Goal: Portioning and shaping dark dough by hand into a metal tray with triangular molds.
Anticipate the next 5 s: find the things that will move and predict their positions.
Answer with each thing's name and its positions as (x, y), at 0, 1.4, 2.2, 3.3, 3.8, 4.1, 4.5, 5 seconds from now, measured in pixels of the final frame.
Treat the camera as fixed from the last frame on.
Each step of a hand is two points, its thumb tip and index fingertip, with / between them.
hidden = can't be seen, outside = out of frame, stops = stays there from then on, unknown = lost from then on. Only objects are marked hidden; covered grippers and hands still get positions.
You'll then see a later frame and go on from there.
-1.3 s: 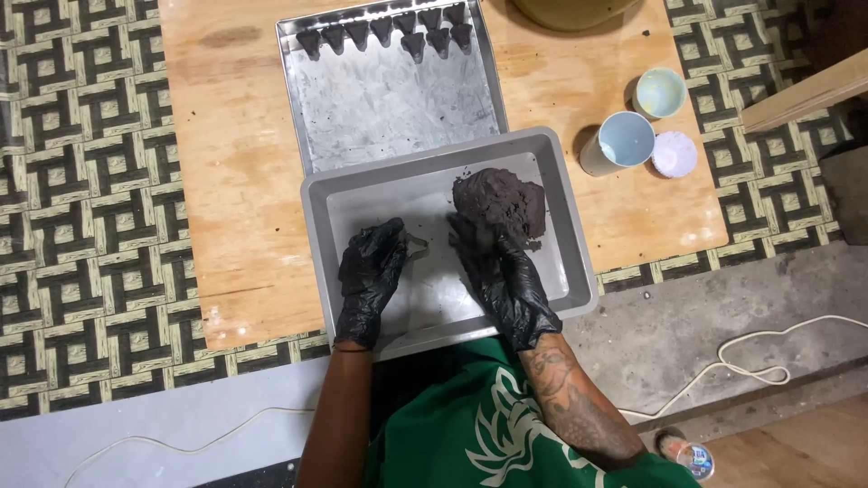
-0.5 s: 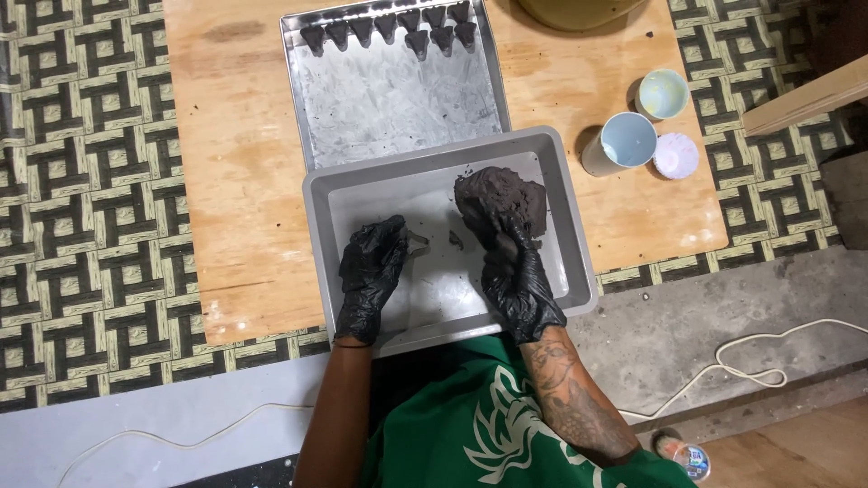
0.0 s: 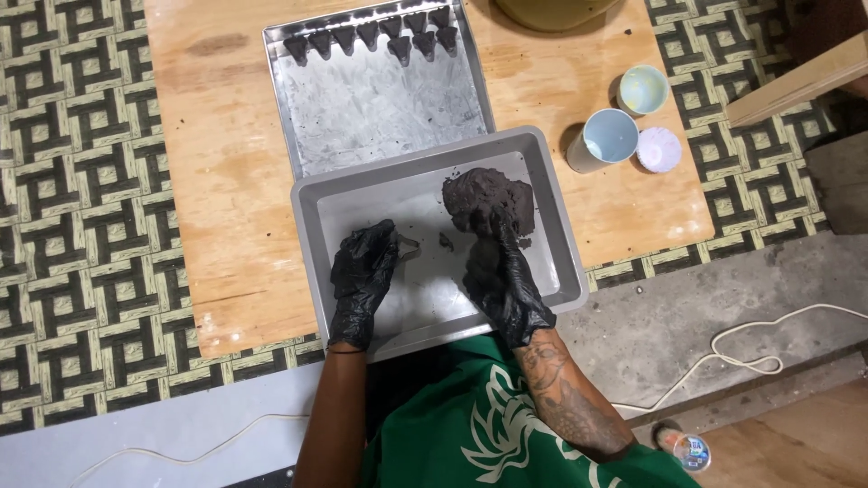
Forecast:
small piece of dark dough: (486, 230) (489, 231) (473, 235) (487, 249) (461, 239) (466, 247) hidden hidden
left hand: (398, 245)/(389, 224) (396, 247)/(391, 225) (394, 247)/(390, 225) (396, 246)/(390, 225) (411, 255)/(395, 224) (397, 258)/(404, 228) (408, 265)/(401, 224) (416, 267)/(409, 237)
right hand: (498, 205)/(496, 253) (499, 213)/(487, 219) (487, 215)/(470, 199) (486, 225)/(483, 214) (469, 222)/(462, 212) (450, 243)/(455, 224) (442, 256)/(436, 236) (410, 250)/(423, 234)

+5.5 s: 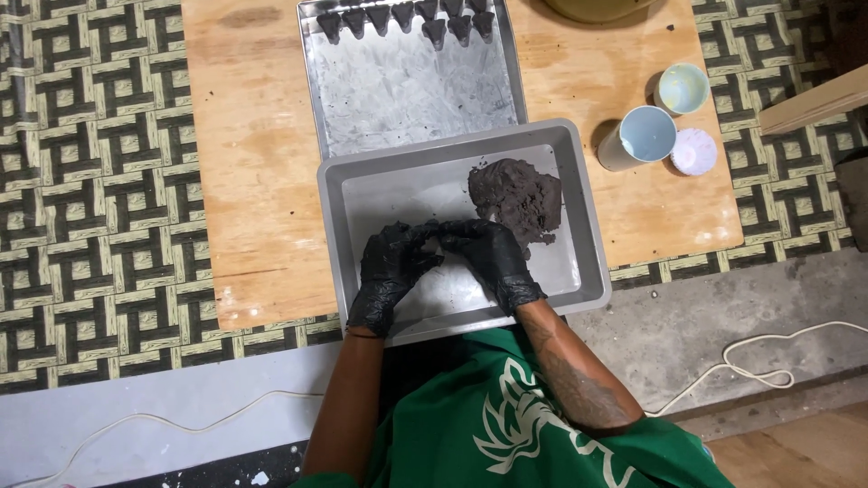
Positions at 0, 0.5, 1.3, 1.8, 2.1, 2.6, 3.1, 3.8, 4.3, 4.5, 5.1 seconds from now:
small piece of dark dough: hidden hidden hidden hidden hidden hidden hidden (443, 203) (466, 216) (468, 224) hidden
left hand: (439, 258)/(433, 233) (436, 253)/(435, 232) (437, 254)/(432, 233) (439, 254)/(432, 235) (444, 249)/(424, 229) (440, 255)/(437, 236) (434, 248)/(429, 233) (455, 249)/(433, 230) (446, 243)/(442, 222) stops
right hand: (433, 242)/(437, 230) (442, 236)/(441, 228) (434, 236)/(436, 222) (462, 212)/(459, 205) (451, 226)/(452, 210) (447, 237)/(445, 218) (440, 224)/(441, 208) (438, 198)/(444, 181) (465, 206)/(465, 199) (458, 204)/(457, 188) (454, 248)/(453, 231)

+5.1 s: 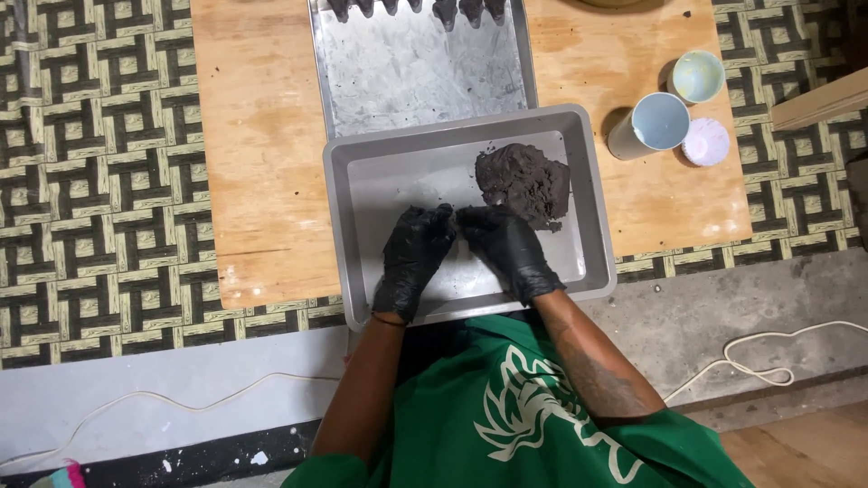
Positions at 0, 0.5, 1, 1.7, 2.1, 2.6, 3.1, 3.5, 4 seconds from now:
left hand: (454, 228)/(451, 208) (446, 222)/(443, 204) (447, 213)/(442, 215) (441, 245)/(452, 204) (445, 243)/(443, 214) (453, 248)/(435, 216) (452, 245)/(454, 219) (450, 236)/(453, 218) (456, 238)/(451, 223)
right hand: (459, 230)/(459, 213) (457, 244)/(454, 230) (459, 241)/(454, 228) (479, 212)/(471, 208) (452, 217)/(448, 208) (455, 223)/(448, 215) (463, 231)/(460, 215) (466, 223)/(464, 205) (455, 227)/(454, 216)

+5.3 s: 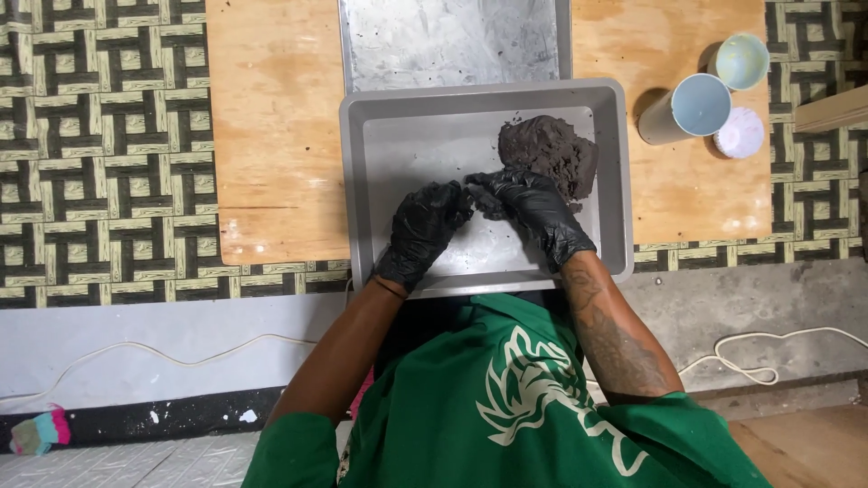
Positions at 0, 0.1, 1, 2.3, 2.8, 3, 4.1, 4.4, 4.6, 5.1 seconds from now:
left hand: (464, 211)/(459, 189) (463, 209)/(456, 192) (463, 206)/(459, 195) (468, 194)/(458, 186) (468, 191)/(454, 187) (475, 192)/(458, 190) (482, 196)/(465, 192) (466, 200)/(465, 186) (465, 197)/(465, 180) (486, 193)/(470, 185)
right hand: (483, 179)/(481, 173) (484, 182)/(481, 177) (475, 198)/(469, 185) (477, 184)/(479, 169) (470, 191)/(469, 185) (483, 178)/(482, 167) (485, 175)/(488, 163) (489, 191)/(489, 176) (473, 199)/(476, 185) (484, 184)/(486, 177)

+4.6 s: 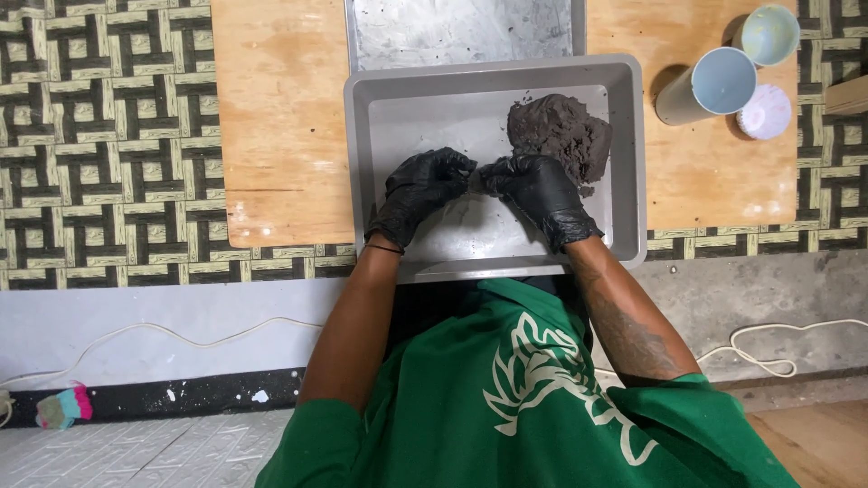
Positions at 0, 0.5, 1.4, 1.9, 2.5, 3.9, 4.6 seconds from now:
left hand: (471, 180)/(472, 163) (492, 176)/(477, 167) (485, 183)/(471, 176) (487, 173)/(476, 176) (476, 179)/(463, 179) (478, 205)/(454, 196) (485, 182)/(464, 184)
right hand: (479, 182)/(482, 168) (491, 167)/(494, 160) (506, 167)/(503, 160) (512, 166)/(508, 160) (510, 165)/(508, 155) (481, 184)/(482, 172) (498, 173)/(502, 151)

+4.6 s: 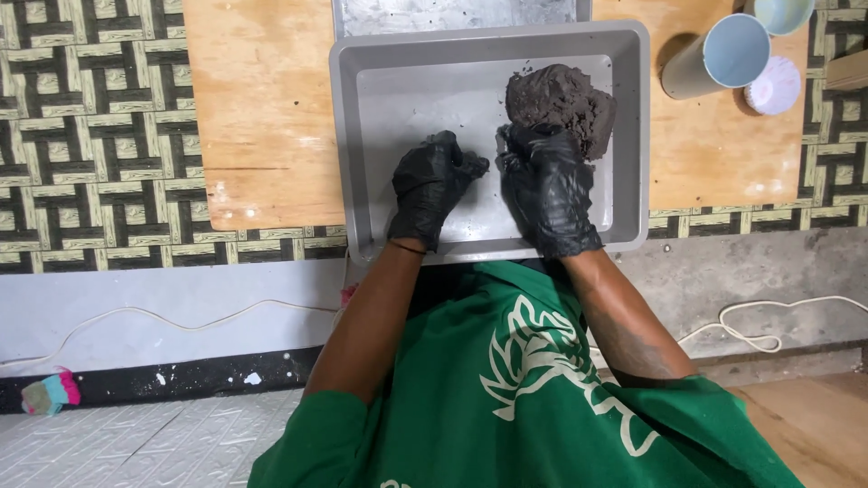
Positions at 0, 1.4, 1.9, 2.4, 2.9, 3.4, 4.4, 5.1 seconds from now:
left hand: (482, 160)/(459, 163) (433, 129)/(431, 145) stops
right hand: (497, 151)/(501, 126) (455, 227)/(461, 138) (450, 223)/(443, 139) (454, 219)/(454, 121) (458, 224)/(464, 113) (463, 209)/(466, 123) (469, 217)/(485, 135) (448, 226)/(434, 156)

